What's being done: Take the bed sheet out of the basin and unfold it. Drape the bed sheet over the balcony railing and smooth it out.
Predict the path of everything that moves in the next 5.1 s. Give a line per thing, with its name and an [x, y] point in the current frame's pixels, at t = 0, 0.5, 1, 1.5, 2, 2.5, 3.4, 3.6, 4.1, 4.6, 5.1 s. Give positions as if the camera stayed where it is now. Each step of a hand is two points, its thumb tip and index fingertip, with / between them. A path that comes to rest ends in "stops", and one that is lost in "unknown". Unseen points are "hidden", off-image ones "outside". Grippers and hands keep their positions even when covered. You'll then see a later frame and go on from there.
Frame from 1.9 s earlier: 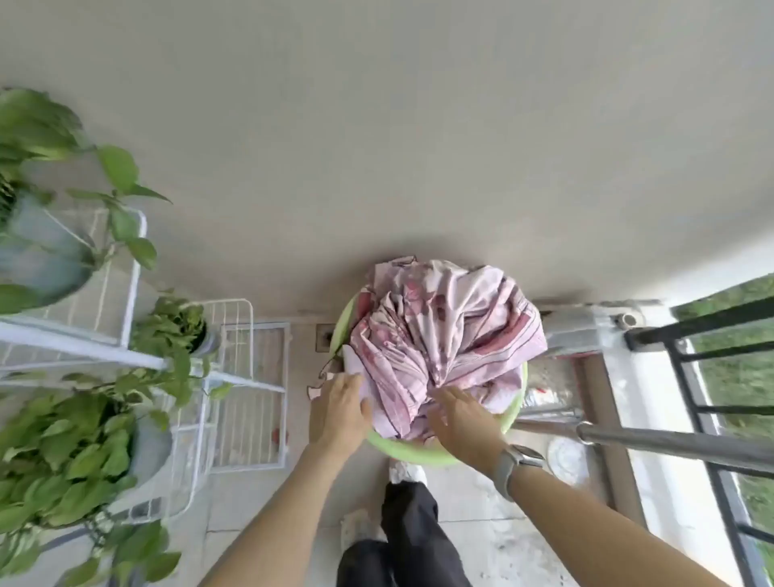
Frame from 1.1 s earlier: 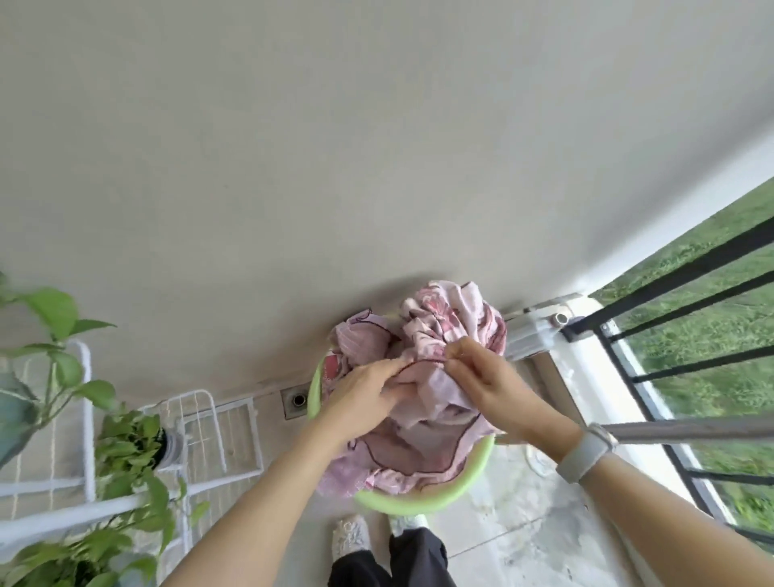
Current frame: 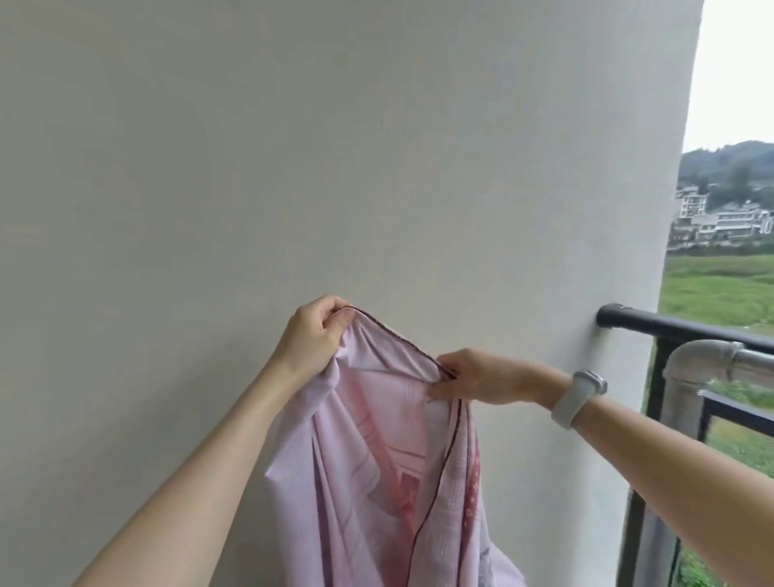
pink patterned bed sheet: [381, 466] [407, 345] [505, 288] [759, 250] outside hidden hidden hidden hidden hidden hidden
left hand: [349, 309]/[352, 320] [393, 203]/[400, 224] [491, 114]/[484, 136] outside unknown
right hand: [426, 392]/[453, 388] [480, 219]/[497, 223] [605, 140]/[601, 147] outside unknown

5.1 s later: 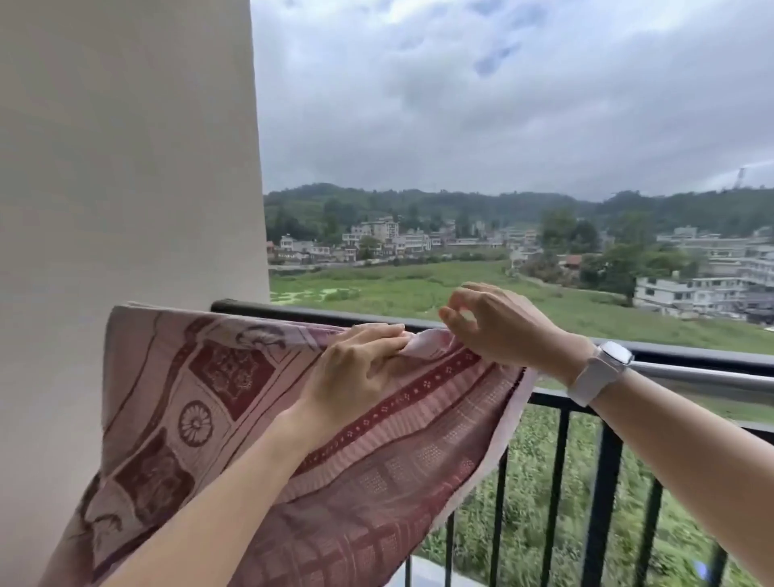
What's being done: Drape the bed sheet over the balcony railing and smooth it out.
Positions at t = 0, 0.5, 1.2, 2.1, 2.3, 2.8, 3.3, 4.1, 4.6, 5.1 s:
pink patterned bed sheet: [314, 466] [264, 434] [205, 417] [309, 287] [371, 290] [325, 409] [214, 433] [230, 393] [356, 404] [412, 486]
left hand: [404, 358]/[408, 333] [168, 349]/[158, 308] [125, 355]/[137, 373] [288, 122]/[290, 152] [382, 91]/[383, 131] [394, 302]/[398, 302] [160, 330]/[172, 301] [206, 259]/[214, 259] [395, 225]/[404, 226] [532, 376]/[543, 365]
right hand: [437, 303]/[441, 308] [228, 321]/[247, 311] [156, 304]/[177, 319] [437, 104]/[447, 126] [578, 65]/[583, 102] [454, 239]/[447, 239] [173, 323]/[197, 296] [290, 258]/[301, 265] [560, 224]/[570, 233] [656, 312]/[651, 325]

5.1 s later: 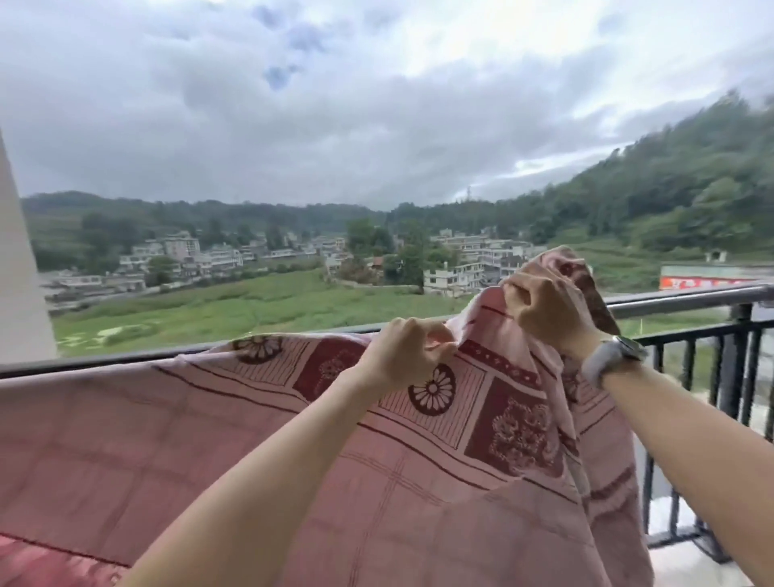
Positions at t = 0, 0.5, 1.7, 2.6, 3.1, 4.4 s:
pink patterned bed sheet: [375, 466] [286, 523] [221, 542] [206, 564] [172, 572] [193, 547]
left hand: [449, 344]/[451, 335] [137, 397]/[134, 352] outside outside outside outside
right hand: [506, 285]/[502, 294] [240, 394]/[245, 344] outside outside outside outside

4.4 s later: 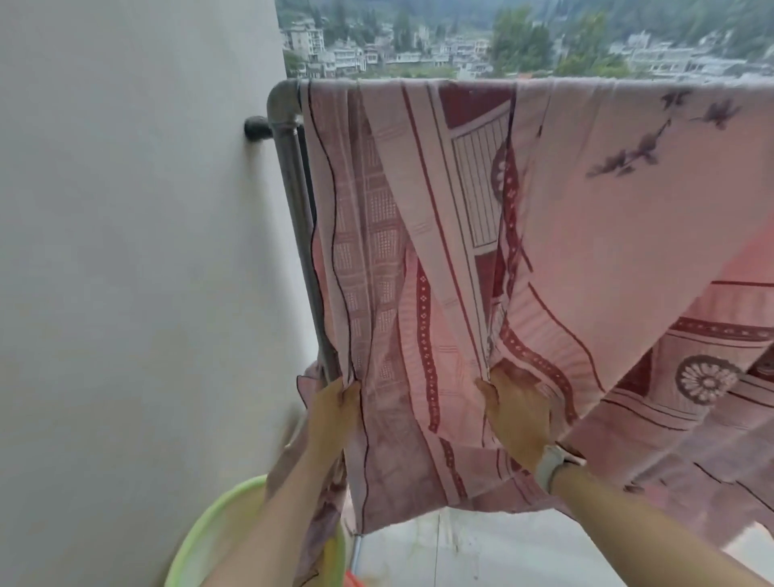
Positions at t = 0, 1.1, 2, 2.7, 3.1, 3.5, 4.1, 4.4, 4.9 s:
pink patterned bed sheet: [538, 303] [568, 257] outside [622, 253] [532, 242] [516, 253] [540, 321] [577, 320] [620, 332]
left hand: [353, 382]/[359, 400] [323, 56]/[325, 72] [533, 27]/[524, 43] [348, 18]/[349, 36] [281, 70]/[282, 79] [310, 81]/[315, 73] [379, 239]/[368, 236] [409, 256]/[406, 271] [467, 220]/[455, 165]
right hand: [481, 382]/[493, 396] [578, 64]/[573, 73] outside [517, 83]/[510, 87] [409, 78]/[414, 83] [419, 98]/[420, 79] [540, 220]/[548, 224] [594, 235]/[596, 246] [687, 207]/[682, 175]

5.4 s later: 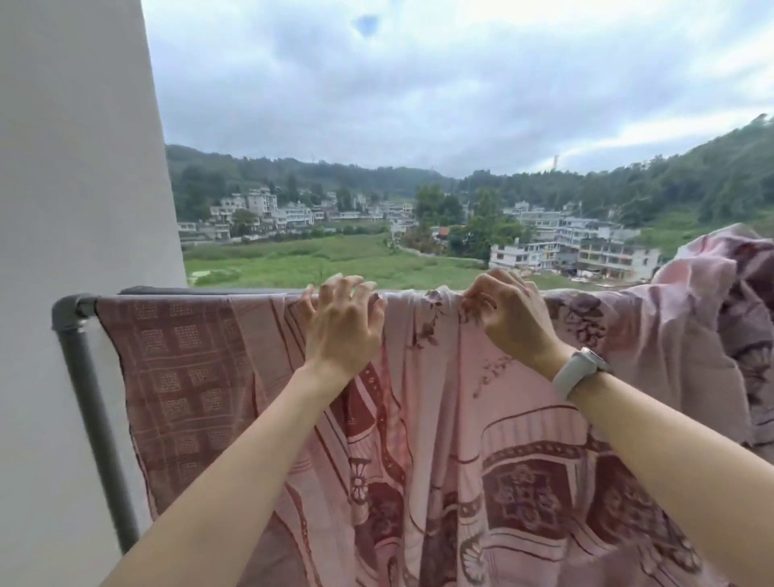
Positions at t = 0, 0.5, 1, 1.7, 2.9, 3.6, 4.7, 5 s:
pink patterned bed sheet: [435, 436] [461, 417] [458, 402] [422, 406] [225, 449] [237, 433] [308, 437] [343, 429]
left hand: [380, 299]/[372, 281] [469, 296]/[459, 293] [502, 253]/[499, 255] [283, 297]/[279, 289] [95, 335]/[92, 341] [61, 260]/[77, 274] [262, 307]/[264, 282] [395, 306]/[401, 273]
right hand: [469, 295]/[466, 295] [666, 265]/[658, 252] [554, 255]/[545, 260] [349, 301]/[343, 286] [164, 313]/[168, 291] [233, 270]/[245, 280] [371, 295]/[376, 289] [516, 309]/[519, 292]

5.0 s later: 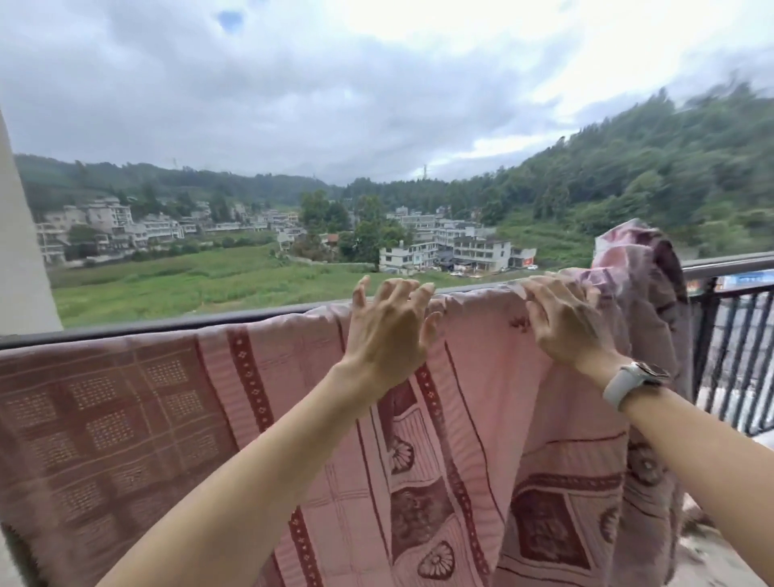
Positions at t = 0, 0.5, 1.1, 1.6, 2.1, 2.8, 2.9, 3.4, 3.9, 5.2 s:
pink patterned bed sheet: [375, 448] [556, 388] [611, 331] [716, 332] outside outside outside outside outside outside
left hand: [432, 313]/[426, 279] [657, 281]/[634, 247] [663, 257]/[644, 265] [703, 225]/[699, 230] outside outside outside/[770, 259] outside outside outside
right hand: [526, 301]/[517, 286] [692, 285]/[687, 263] [671, 269]/[656, 248] [692, 221]/[686, 223] outside outside outside outside outside outside

